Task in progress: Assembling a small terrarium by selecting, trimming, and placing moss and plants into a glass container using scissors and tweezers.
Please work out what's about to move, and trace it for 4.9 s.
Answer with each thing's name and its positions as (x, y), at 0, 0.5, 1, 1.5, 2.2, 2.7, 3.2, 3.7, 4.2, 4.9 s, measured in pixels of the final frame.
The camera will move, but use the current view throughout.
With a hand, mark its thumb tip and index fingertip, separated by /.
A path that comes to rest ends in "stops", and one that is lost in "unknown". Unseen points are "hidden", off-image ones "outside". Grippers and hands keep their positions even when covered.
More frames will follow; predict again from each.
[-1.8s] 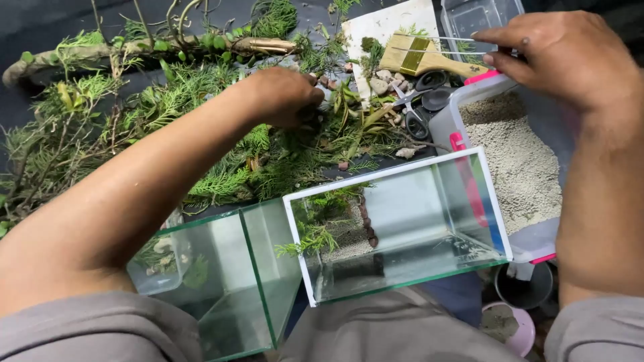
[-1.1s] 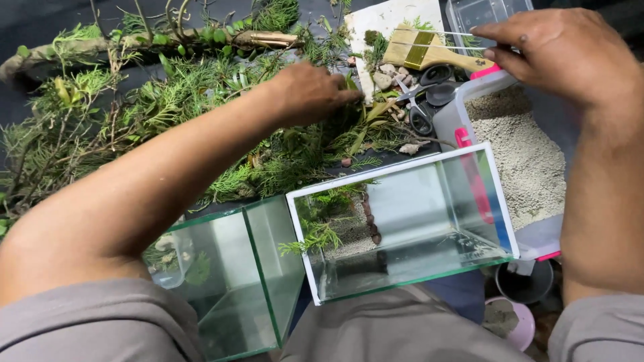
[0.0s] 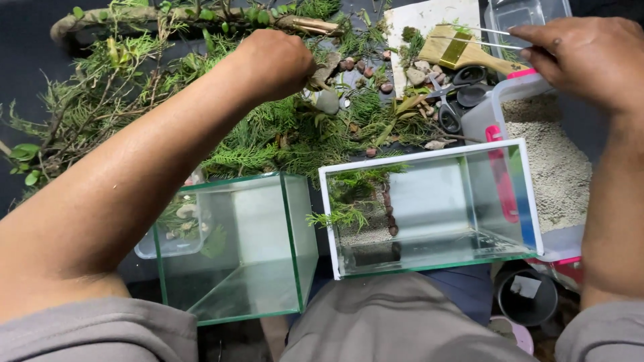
loose heap of green foliage cuttings: (277, 126) (259, 111) (265, 121) (275, 112) (275, 76) (256, 72) (272, 96) (259, 72) (252, 92) (280, 99)
left hand: (303, 66)/(280, 79) (248, 109)/(267, 69) (255, 125)/(260, 123) (270, 135)/(296, 98) (283, 97)/(293, 61) (240, 38)/(246, 27) (289, 91)/(301, 79) (260, 49)/(273, 37) (223, 42)/(225, 32) (271, 156)/(290, 114)

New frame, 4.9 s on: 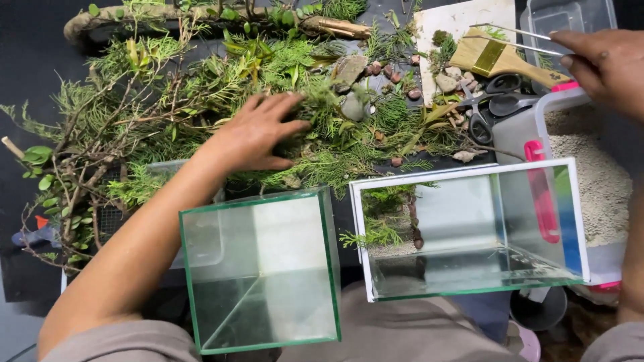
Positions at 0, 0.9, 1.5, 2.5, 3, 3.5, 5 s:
long metal tweezers: (537, 43) (534, 44) (532, 44) (463, 107) (467, 119) (471, 129) (439, 116)
loose heap of green foliage cuttings: (302, 111) (301, 74) (278, 114) (254, 116) (292, 83) (337, 119) (303, 113)
left hand: (290, 168)/(311, 125) (282, 40)/(276, 35) (261, 159)/(269, 111) (229, 87)/(232, 76) (269, 63)/(274, 50) (331, 111)/(356, 90) (252, 93)/(257, 85)
right hand: (564, 59)/(555, 30) (562, 62)/(555, 33) (560, 60)/(551, 32) (514, 115)/(481, 89) (450, 119)/(386, 98) (509, 125)/(481, 108) (486, 123)/(454, 99)

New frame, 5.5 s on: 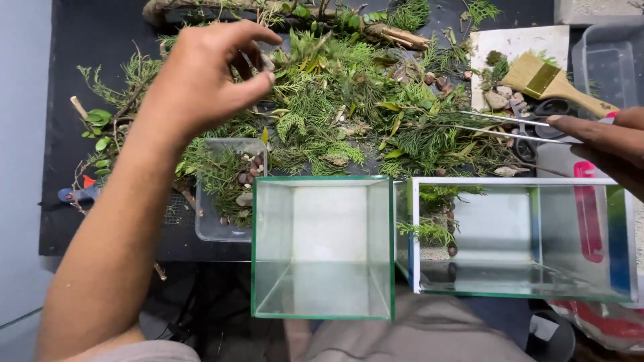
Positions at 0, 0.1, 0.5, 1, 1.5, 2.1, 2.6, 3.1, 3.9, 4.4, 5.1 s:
long metal tweezers: (528, 130) (529, 133) (536, 138) (447, 112) (458, 97) (475, 72) (505, 56) (496, 86) (501, 86) (534, 77) (529, 86)
thin forked twig: hidden hidden (301, 40) hidden hidden (324, 48) (338, 48) (337, 53) (347, 45) (358, 44) (378, 50)
left hand: (266, 72)/(279, 52) (272, 78)/(275, 64) (264, 91)/(272, 77) (287, 127)/(300, 120) (292, 120)/(299, 119) (283, 94)/(290, 94) (294, 95)/(309, 97) (288, 91)/(292, 97) (287, 96)/(304, 101) (295, 91)/(310, 106) (321, 99)/(338, 107)
right hand: (582, 148)/(551, 114) (586, 153)/(555, 116) (589, 162)/(562, 125) (494, 125)/(463, 96) (491, 114)/(453, 95) (533, 111)/(508, 71) (574, 110)/(552, 62) (552, 132)/(539, 80) (556, 126)/(537, 85) (589, 131)/(578, 79) (586, 141)/(571, 92)

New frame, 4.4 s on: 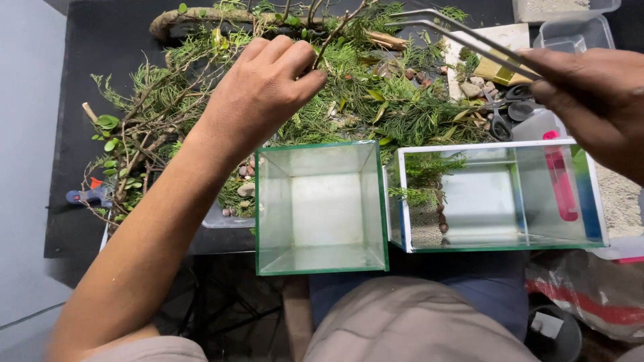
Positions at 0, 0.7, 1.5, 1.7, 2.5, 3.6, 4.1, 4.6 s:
long metal tweezers: (490, 48) (485, 54) (499, 59) (500, 55) (516, 47) (538, 89) (491, 87) (419, 82)
thin forked twig: (340, 28) (357, 30) (377, 33) (379, 33) (399, 53) hidden hidden hidden
left hand: (289, 73)/(302, 83) (311, 77)/(327, 81) (330, 83)/(345, 83) (331, 80)/(346, 81) (339, 88)/(351, 98) (303, 144)/(320, 125) (311, 135)/(311, 131) (289, 121)/(301, 104)
right hand: (539, 88)/(525, 46) (536, 94)/(519, 55) (561, 103)/(540, 71) (563, 99)/(542, 66) (574, 97)/(555, 60) (580, 116)/(569, 98) unknown

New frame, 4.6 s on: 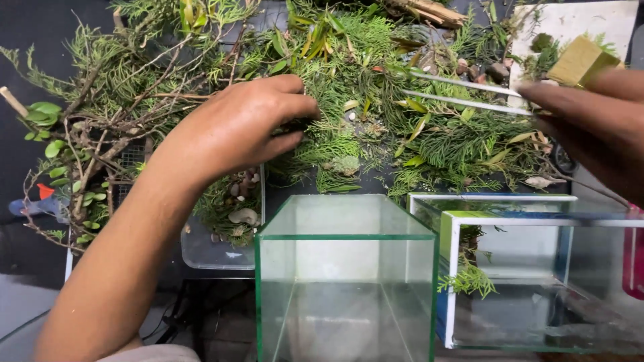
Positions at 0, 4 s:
long metal tweezers: (485, 97) (614, 126)
loose heap of green foliage cuttings: (367, 101) (464, 101)
left hand: (298, 139)/(315, 115) (600, 123)/(448, 41)
right hand: (542, 126)/(523, 85) outside

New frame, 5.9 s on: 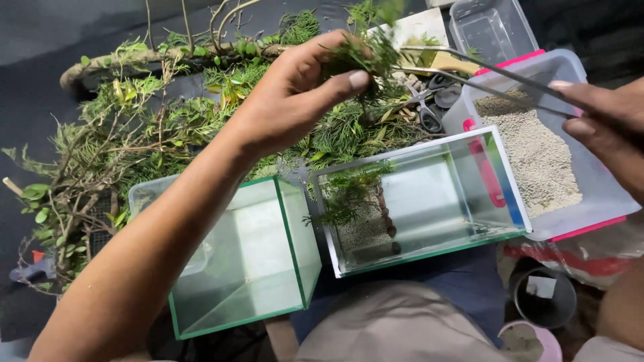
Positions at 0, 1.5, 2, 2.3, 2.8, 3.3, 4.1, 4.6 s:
long metal tweezers: (515, 86) hidden (536, 134) (512, 125) stops
black-handled scissors: (425, 100) (425, 100) (425, 100) (425, 100) (425, 100) (421, 107) (428, 82) (426, 70)
small bunch of green conifer sprigs: (370, 55) (328, 47) (330, 63) (333, 63) (329, 70) (301, 41) (303, 45) (309, 52)
left hand: (367, 78)/(379, 62) (330, 74)/(324, 65) (329, 85)/(318, 88) (328, 85)/(322, 78) (317, 87)/(317, 80) (308, 60)/(310, 78) (302, 75)/(299, 84) (311, 72)/(302, 66)

